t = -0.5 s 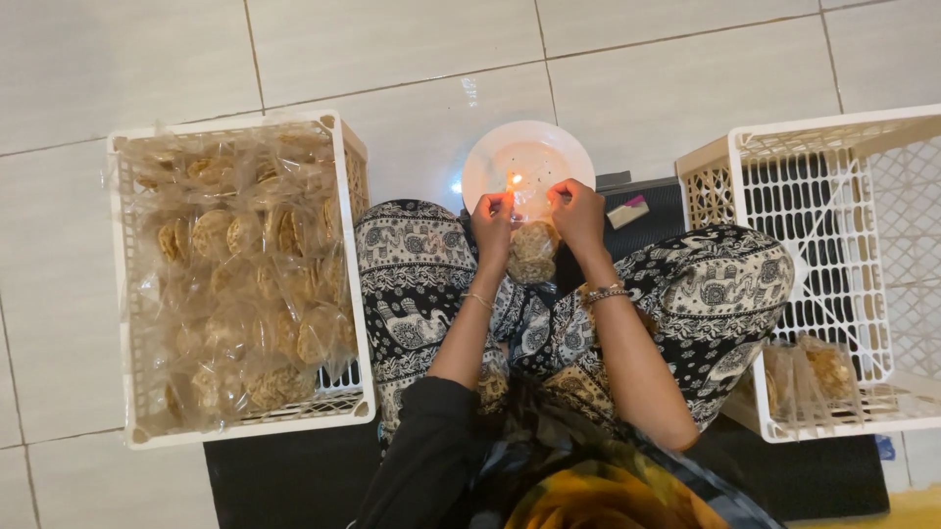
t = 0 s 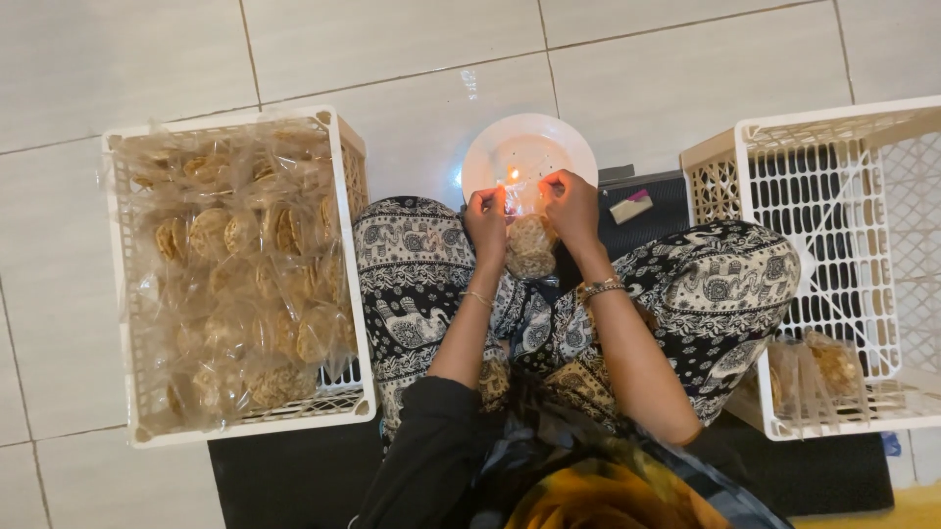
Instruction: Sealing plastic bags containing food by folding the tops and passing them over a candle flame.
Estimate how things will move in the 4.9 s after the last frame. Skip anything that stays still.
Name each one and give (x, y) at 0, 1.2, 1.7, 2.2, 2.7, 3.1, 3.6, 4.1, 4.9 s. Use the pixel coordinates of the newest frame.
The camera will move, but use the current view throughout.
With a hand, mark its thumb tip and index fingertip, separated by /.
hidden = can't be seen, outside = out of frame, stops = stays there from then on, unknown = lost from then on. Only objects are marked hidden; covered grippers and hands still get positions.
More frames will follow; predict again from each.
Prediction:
clear plastic bag of round crackers: (529, 241) (528, 235) (533, 241) (541, 252) (539, 261) (536, 260) (536, 258) (532, 256) (548, 245)
left hand: (498, 188)/(499, 191) (493, 187)/(493, 192) (508, 196)/(509, 201) (524, 212)/(525, 215) (523, 217)/(524, 218) (522, 216)/(522, 218) (522, 215)/(522, 216) (514, 209)/(514, 210) (560, 241)/(545, 220)
right hand: (542, 186)/(541, 186) (539, 182)/(537, 183) (531, 202)/(538, 203) (530, 219)/(529, 210) (529, 220)/(518, 198) (528, 221)/(515, 205) (527, 218)/(519, 206) (529, 218)/(529, 216) (557, 205)/(554, 209)

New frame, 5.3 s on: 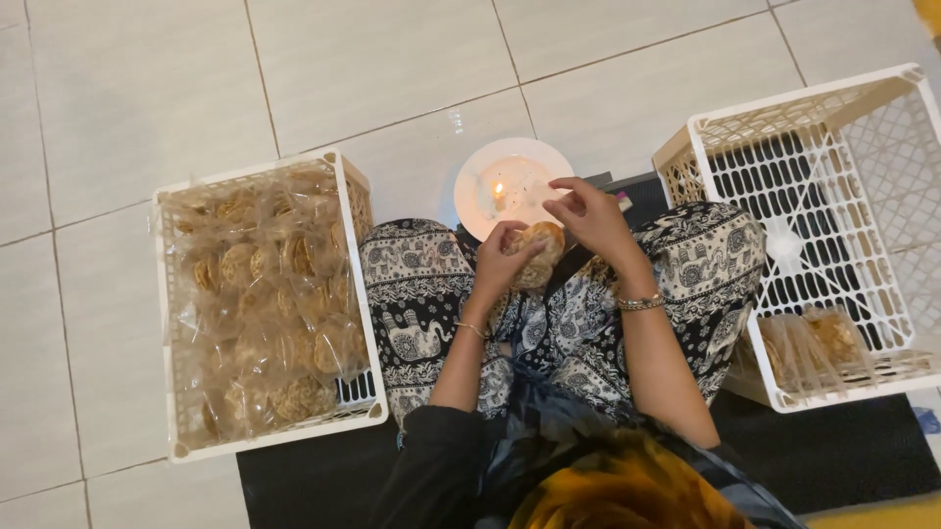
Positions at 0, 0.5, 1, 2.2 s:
clear plastic bag of round crackers: (535, 254) (501, 229) (498, 223) (746, 180)
left hand: (553, 243)/(532, 227) (508, 207)/(480, 203) (533, 222)/(480, 203) (537, 239)/(503, 210)
right hand: (548, 207)/(550, 189) (515, 235)/(522, 211) (508, 239)/(524, 197) (742, 198)/(771, 168)

